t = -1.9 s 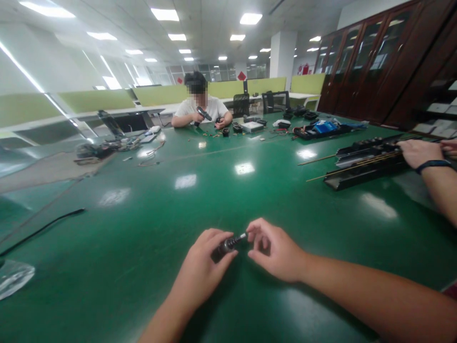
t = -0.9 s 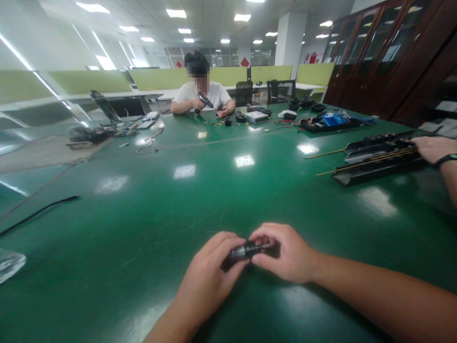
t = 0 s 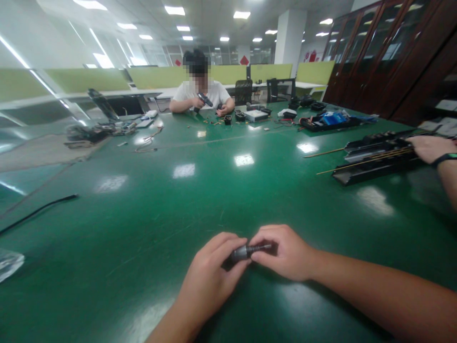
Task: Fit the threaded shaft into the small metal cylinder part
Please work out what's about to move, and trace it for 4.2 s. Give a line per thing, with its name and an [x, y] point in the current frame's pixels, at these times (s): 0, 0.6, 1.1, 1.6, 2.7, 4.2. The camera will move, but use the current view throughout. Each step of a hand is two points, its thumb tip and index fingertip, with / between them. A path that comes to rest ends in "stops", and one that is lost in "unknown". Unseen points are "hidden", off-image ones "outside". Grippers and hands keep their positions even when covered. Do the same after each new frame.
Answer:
metal cylinder part with shaft: [242, 252] [241, 252] [240, 252] [239, 252] [239, 252] [207, 225]
left hand: [245, 257]/[250, 245] [244, 258]/[249, 245] [243, 257]/[248, 244] [242, 257]/[247, 245] [241, 258]/[245, 245] [213, 228]/[207, 213]

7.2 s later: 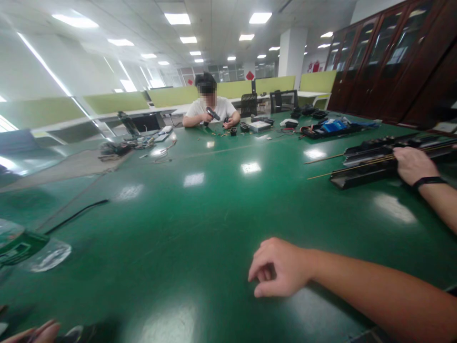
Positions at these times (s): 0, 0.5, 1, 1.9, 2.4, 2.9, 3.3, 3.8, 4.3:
metal cylinder part with shaft: [74, 334] [138, 296] [181, 271] [234, 245] stops
right hand: [256, 302]/[250, 286] [256, 303]/[250, 287] [254, 293]/[255, 283] [252, 265]/[252, 238] [250, 259]/[245, 235] [253, 253]/[246, 237] [252, 250]/[243, 240] [247, 249]/[243, 244] [249, 251]/[245, 248]

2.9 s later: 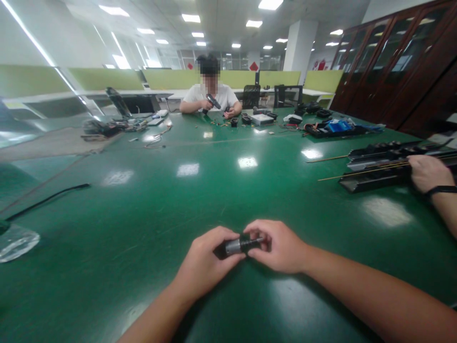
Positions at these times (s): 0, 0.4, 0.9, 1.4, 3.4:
right hand: [252, 256]/[245, 238] [252, 253]/[242, 241] [246, 251]/[242, 245] [248, 253]/[244, 249] [253, 260]/[248, 255]

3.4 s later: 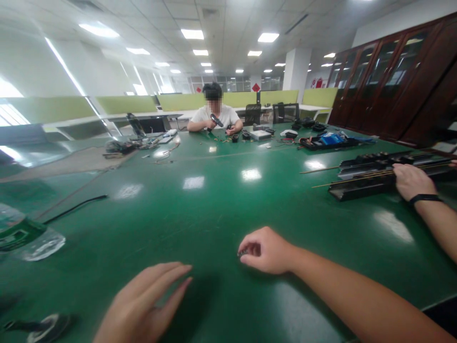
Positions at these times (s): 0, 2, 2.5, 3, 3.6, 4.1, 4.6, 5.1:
metal cylinder part with shaft: [43, 328] [43, 328] [105, 293] [146, 269] [226, 245] stops
right hand: [241, 261]/[238, 257] [239, 278]/[235, 265] [227, 280]/[227, 267] [230, 275]/[246, 270] [241, 251]/[238, 239] [241, 252]/[238, 241] [240, 252]/[237, 245] [240, 250]/[236, 247]

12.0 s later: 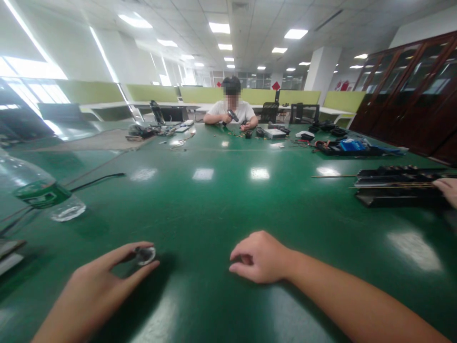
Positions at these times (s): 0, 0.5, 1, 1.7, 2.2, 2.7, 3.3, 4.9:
metal cylinder part with shaft: [145, 254] [228, 235] [229, 243] [229, 241] [229, 242] [229, 240] [227, 237] [196, 206]
left hand: [166, 259]/[159, 247] [228, 240]/[233, 233] [233, 251]/[237, 235] [234, 249]/[235, 237] [234, 248]/[236, 238] [233, 247]/[234, 236] [232, 244]/[233, 232] [204, 206]/[198, 202]
right hand: [231, 272]/[232, 265] [238, 250]/[243, 245] [241, 250]/[238, 244] [240, 247]/[237, 244] [239, 248]/[238, 246] [240, 246]/[239, 245] [240, 244]/[240, 244] [238, 237]/[249, 250]

